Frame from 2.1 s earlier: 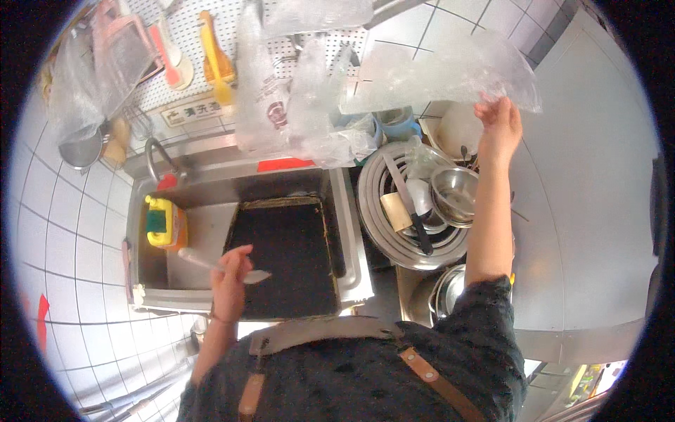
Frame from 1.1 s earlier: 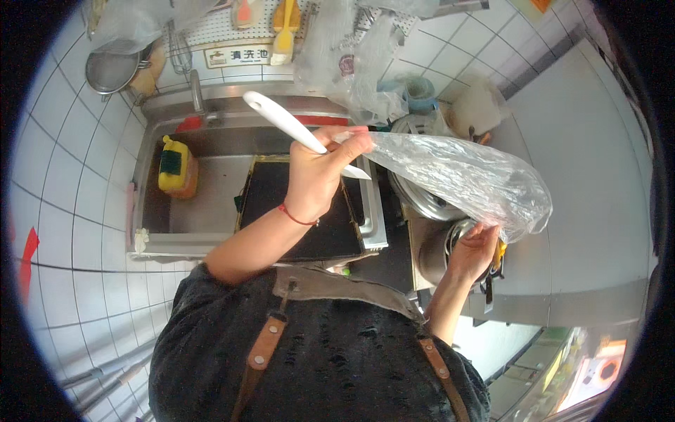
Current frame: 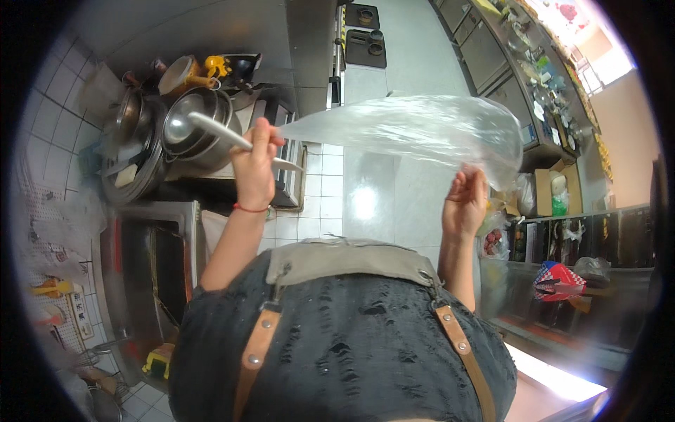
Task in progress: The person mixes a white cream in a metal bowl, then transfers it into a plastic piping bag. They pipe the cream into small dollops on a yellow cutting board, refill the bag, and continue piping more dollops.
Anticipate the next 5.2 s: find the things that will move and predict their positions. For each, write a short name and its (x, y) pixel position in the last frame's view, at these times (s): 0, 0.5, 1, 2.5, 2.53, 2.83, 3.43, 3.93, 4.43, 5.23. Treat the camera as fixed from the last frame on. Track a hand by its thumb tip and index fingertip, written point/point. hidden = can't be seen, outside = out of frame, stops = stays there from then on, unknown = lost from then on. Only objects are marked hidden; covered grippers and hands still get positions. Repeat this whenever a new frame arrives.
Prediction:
white silicone spatula: (245, 143) (448, 61) (484, 40) (517, 12) (517, 11) outside outside (506, 2) outside outside
clear plastic piping bag: (417, 129) (496, 142) (489, 106) (508, 28) (506, 27) (494, 16) (475, 0) outside (490, 7) (500, 7)
left hand: (259, 122)/(276, 132) (434, 90)/(434, 82) (484, 68)/(481, 68) (499, 21)/(497, 14) (499, 22)/(498, 16) (485, 15)/(480, 8) (475, 5)/(474, 2) outside (491, 2)/(492, 6) (495, 2)/(497, 5)
right hand: (481, 178)/(477, 172) (516, 202)/(515, 195) (502, 149)/(500, 152) (505, 17)/(505, 15) (502, 15)/(501, 14) (485, 9)/(482, 7) (492, 2)/(488, 1) (499, 22)/(501, 24) (495, 16)/(496, 21) (505, 11)/(505, 12)

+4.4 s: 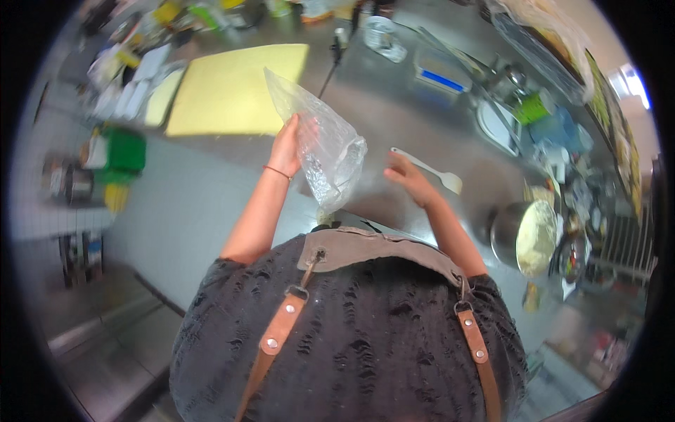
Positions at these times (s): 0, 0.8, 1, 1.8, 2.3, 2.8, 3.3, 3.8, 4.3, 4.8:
clear plastic piping bag: (322, 142) (374, 141) (372, 133) (384, 159) (376, 174) (364, 103) (367, 109) (353, 105) (344, 128) (302, 177)
left hand: (295, 116)/(308, 116) (332, 144)/(337, 128) (339, 121)/(352, 119) (368, 159)/(384, 134) (374, 191)/(396, 182) (378, 124)/(383, 113) (392, 111)/(394, 108) (372, 96)/(368, 97) (368, 115)/(366, 116) (329, 157)/(328, 157)
right hand: (388, 175)/(390, 159) (403, 131)/(404, 134) (395, 139)/(397, 135) (432, 148)/(415, 152) (405, 137)/(398, 145) (397, 148)/(403, 138) (361, 162)/(362, 160) (365, 158)/(371, 151) (358, 181)/(362, 179) (408, 157)/(401, 165)

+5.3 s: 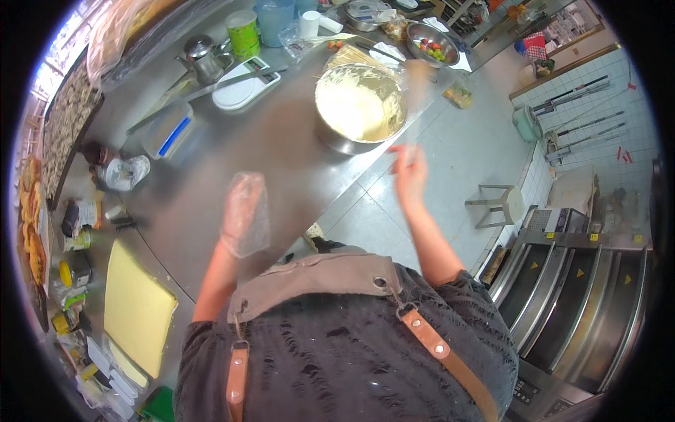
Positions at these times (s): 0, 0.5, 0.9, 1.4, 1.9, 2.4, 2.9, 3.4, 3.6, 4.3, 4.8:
white silicone spatula: (412, 121) (399, 90) (324, 144) (206, 128) (148, 185) (214, 148) (161, 142) (230, 167) (214, 183) (185, 222) (175, 263)
clear plastic piping bag: (247, 214) (275, 177) (211, 233) (144, 238) (151, 231) (152, 233) (159, 224) (154, 229) (141, 262) (161, 291) (154, 282)
metal mixing bowl of cream: (360, 107) (353, 112) (256, 162) (180, 205) stops
left hand: (257, 182)/(261, 176) (292, 150)/(289, 146) (209, 201)/(214, 197) (146, 217)/(145, 217) (148, 214)/(148, 214) (155, 231)/(152, 224) (161, 216)/(153, 209) (160, 220)/(153, 215) (134, 240)/(128, 234) (164, 262)/(131, 258) (168, 249)/(124, 263)
right hand: (400, 151)/(392, 153) (387, 105)/(384, 100) (314, 166)/(311, 163) (229, 137)/(221, 131) (144, 176)/(140, 182) (198, 143)/(205, 139) (152, 140)/(151, 136) (219, 169)/(229, 163) (211, 180)/(222, 180) (190, 228)/(197, 219) (198, 263)/(170, 263)

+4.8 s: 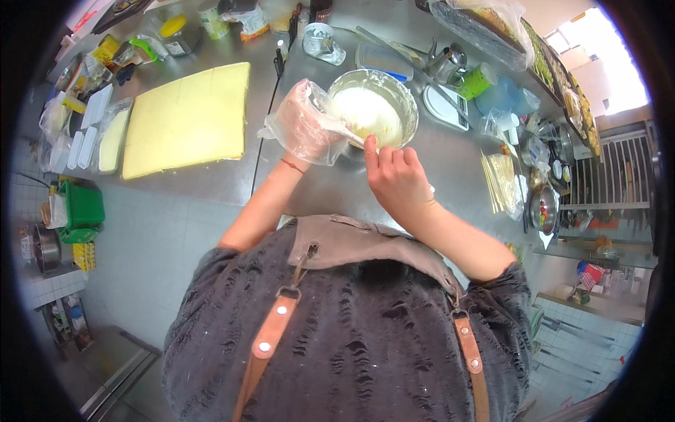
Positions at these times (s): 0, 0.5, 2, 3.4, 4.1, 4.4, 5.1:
white silicone spatula: (359, 140) (416, 104) (347, 118) (435, 117) (421, 137) (419, 116) (384, 162)
clear plastic piping bag: (304, 124) (294, 143) (297, 130) (283, 140) (291, 115) (293, 118) (311, 136)
left hand: (352, 126)/(308, 82) (318, 141)/(297, 112) (294, 109)/(302, 104) (305, 136)/(277, 106) (297, 108)/(295, 87) (298, 110)/(301, 91) (314, 129)/(333, 116)
right hand: (386, 164)/(373, 137) (445, 115)/(435, 105) (351, 116)/(352, 114) (459, 126)/(456, 119) (434, 133)/(434, 135) (437, 118)/(435, 118) (398, 164)/(401, 167)

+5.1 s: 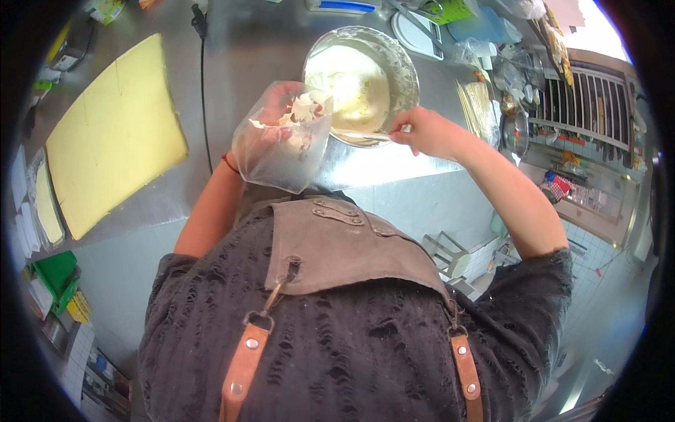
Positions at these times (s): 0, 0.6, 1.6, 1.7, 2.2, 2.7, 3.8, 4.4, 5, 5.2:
white silicone spatula: (377, 135) (362, 114) (404, 73) (397, 79) (357, 100) (422, 75) (439, 84) (404, 108) (358, 109) (380, 77)
clear plastic piping bag: (285, 134) (261, 111) (274, 142) (285, 139) (276, 146) (292, 135) (250, 121) (290, 165) (297, 161) (306, 161)
left hand: (293, 132)/(303, 89) (308, 110)/(260, 61) (290, 149)/(263, 85) (296, 145)/(271, 87) (276, 127)/(263, 101) (331, 148)/(282, 77) (293, 113)/(223, 75) (305, 159)/(277, 126) (315, 168)/(285, 121) (324, 188)/(295, 115)
right hand: (396, 138)/(397, 138) (396, 146)/(389, 120) (415, 80)/(413, 77) (400, 80)/(399, 79) (372, 96)/(373, 94) (444, 78)/(440, 72) (467, 91)/(458, 82) (423, 112)/(418, 108) (373, 109)/(369, 111) (400, 84)/(393, 78)

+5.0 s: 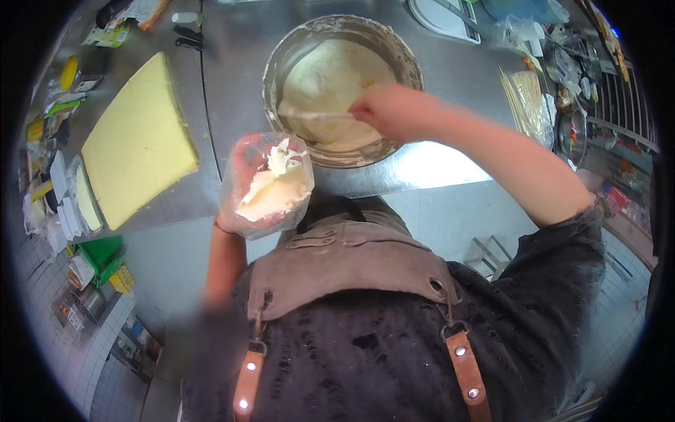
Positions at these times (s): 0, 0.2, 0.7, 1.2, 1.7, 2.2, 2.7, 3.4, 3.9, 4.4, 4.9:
white silicone spatula: (344, 116) (369, 73) (356, 71) (380, 86) (385, 48) (228, 182) (401, 62) (366, 89) (413, 48) (255, 108) (333, 122)
clear plastic piping bag: (268, 184) (264, 190) (268, 186) (212, 206) (234, 141) (188, 118) (215, 177) (284, 193) (236, 186) (202, 118) (191, 123)
left hand: (273, 197)/(267, 136) (278, 222)/(259, 135) (290, 217)/(263, 132) (240, 239)/(194, 141) (303, 137)/(205, 75) (250, 87)/(142, 95) (251, 188)/(181, 129) (300, 231)/(287, 139) (286, 204)/(201, 128) (285, 97)/(147, 88) (246, 98)/(141, 98)
right hand: (362, 115)/(361, 117) (395, 79)/(389, 72) (357, 72)/(356, 72) (411, 82)/(402, 72) (483, 70)/(459, 41) (298, 190)/(243, 167) (437, 63)/(421, 56) (374, 91)/(368, 91) (471, 64)/(454, 49) (351, 137)/(273, 95) (495, 162)/(412, 120)

